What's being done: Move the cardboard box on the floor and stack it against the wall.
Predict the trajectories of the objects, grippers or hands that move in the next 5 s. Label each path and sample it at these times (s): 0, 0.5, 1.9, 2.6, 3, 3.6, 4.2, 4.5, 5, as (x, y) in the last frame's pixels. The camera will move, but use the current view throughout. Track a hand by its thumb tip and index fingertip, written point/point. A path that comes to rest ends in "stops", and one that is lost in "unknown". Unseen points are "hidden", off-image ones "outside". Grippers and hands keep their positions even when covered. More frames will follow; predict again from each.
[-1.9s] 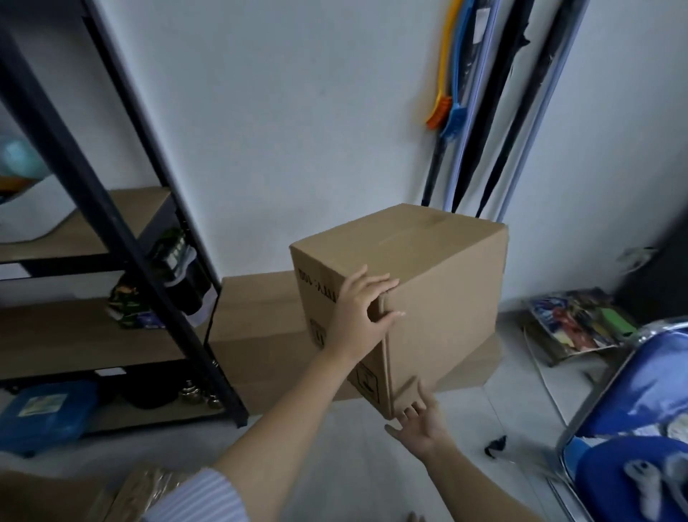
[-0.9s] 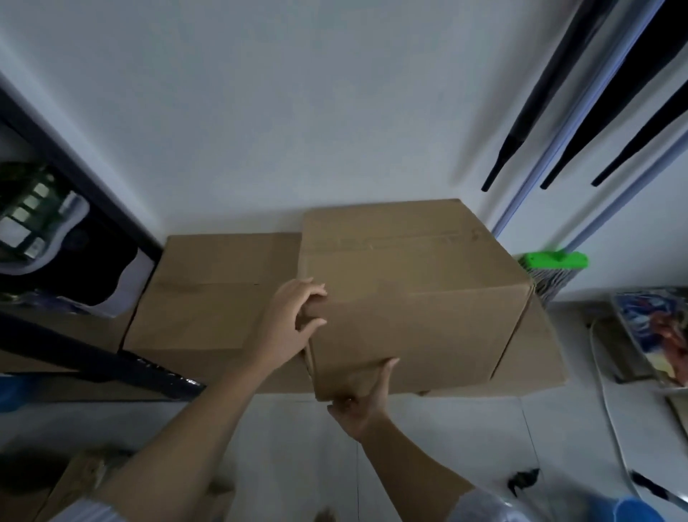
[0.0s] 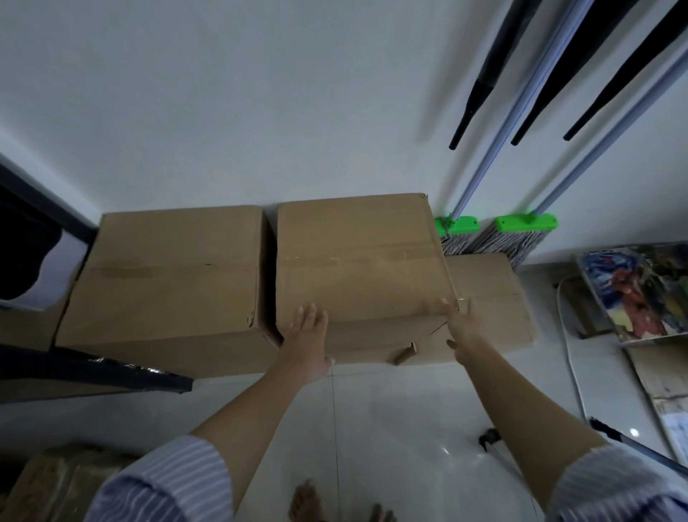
plain brown cardboard box: (360, 269) (342, 267) (275, 426) stops
left hand: (332, 353)/(321, 305) (308, 366)/(296, 315) unknown
right hand: (440, 296)/(468, 301) (403, 308)/(429, 301) outside outside outside outside outside outside unknown

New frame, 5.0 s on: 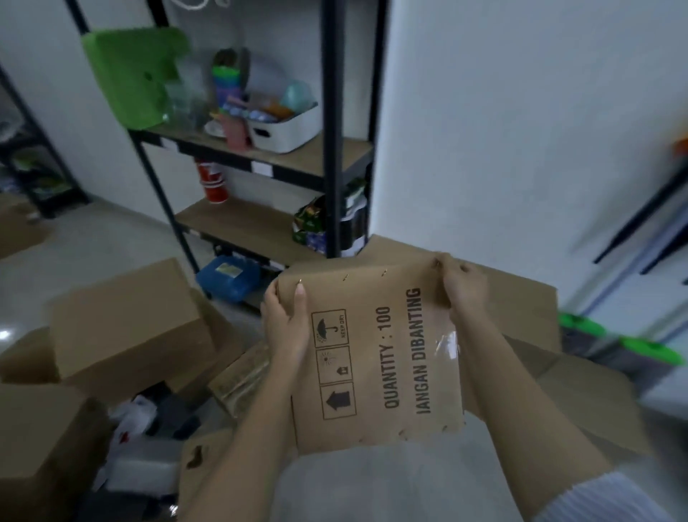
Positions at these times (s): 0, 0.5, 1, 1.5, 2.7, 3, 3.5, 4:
cardboard box printed JANGAN DIBANTING: (371, 350) (595, 329) (616, 308) (544, 252) (481, 244) (482, 246) (568, 272) outside
left hand: (300, 282)/(279, 278) (500, 244)/(466, 244) (530, 244)/(520, 256) (458, 228)/(434, 253) (446, 245)/(414, 234) (434, 231)/(419, 232) (510, 253)/(496, 250) (670, 293)/(637, 287)
right hand: (441, 250)/(442, 274) outside outside (572, 196)/(569, 202) (528, 255)/(568, 248) (530, 248)/(560, 267) (667, 320)/(661, 325) outside

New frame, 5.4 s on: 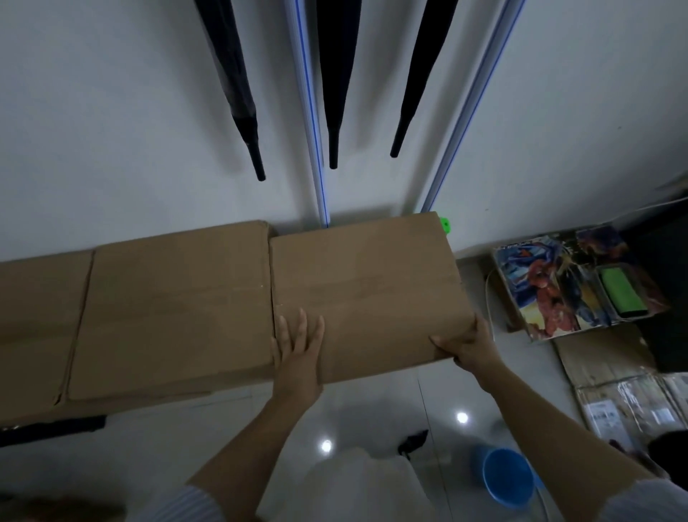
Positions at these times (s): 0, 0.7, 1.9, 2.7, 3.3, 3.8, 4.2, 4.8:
cardboard box printed JANGAN DIBANTING: (365, 296) (382, 296) stops
left hand: (328, 382)/(315, 315) (247, 388)/(212, 354) unknown
right hand: (428, 340)/(463, 314) (338, 357)/(358, 314) unknown

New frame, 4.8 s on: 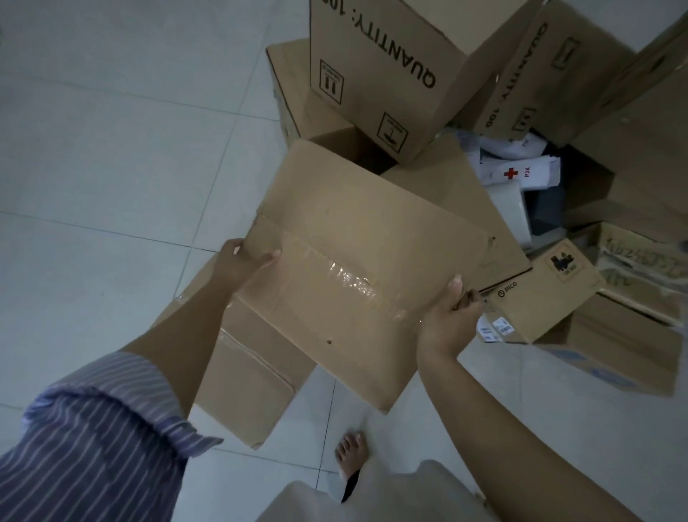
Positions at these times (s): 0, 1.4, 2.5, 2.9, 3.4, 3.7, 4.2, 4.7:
cardboard box with clear tape: (360, 269) outside hidden outside outside outside outside outside

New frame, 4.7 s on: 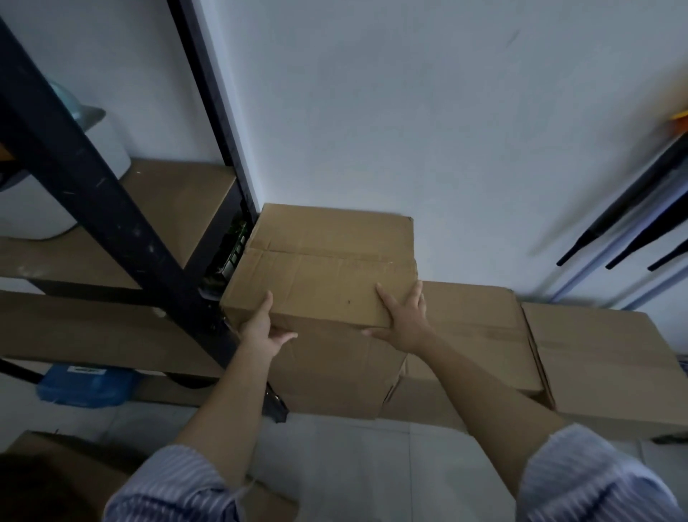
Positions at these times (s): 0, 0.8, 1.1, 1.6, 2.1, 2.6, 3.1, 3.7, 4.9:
left hand: (273, 290)/(259, 309) (354, 487)/(332, 462) outside unknown
right hand: (362, 331)/(381, 281) (431, 489)/(417, 440) outside outside unknown

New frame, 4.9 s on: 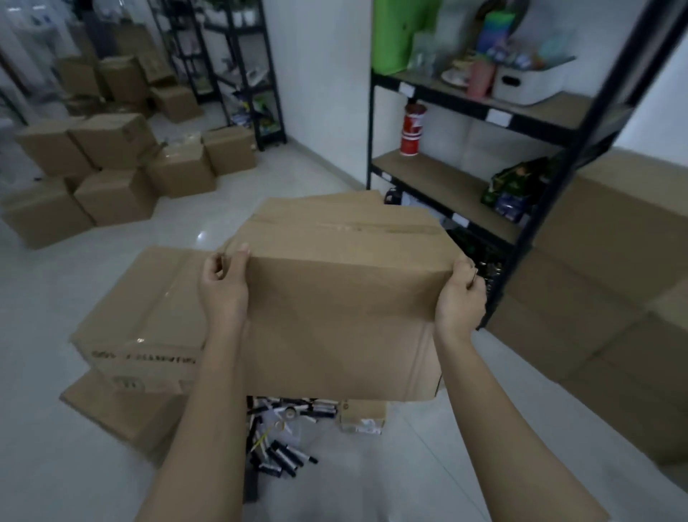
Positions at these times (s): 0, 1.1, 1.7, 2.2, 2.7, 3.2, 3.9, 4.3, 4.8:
creased brown cardboard box: (342, 301) outside outside outside outside outside outside outside hidden
left hand: (246, 245)/(242, 251) outside outside outside outside/(686, 257) outside outside (605, 304)/(579, 300) (437, 460)/(441, 467)
right hand: (468, 262)/(457, 272) outside outside outside outside outside outside (661, 302)/(646, 289) (478, 424)/(455, 386)

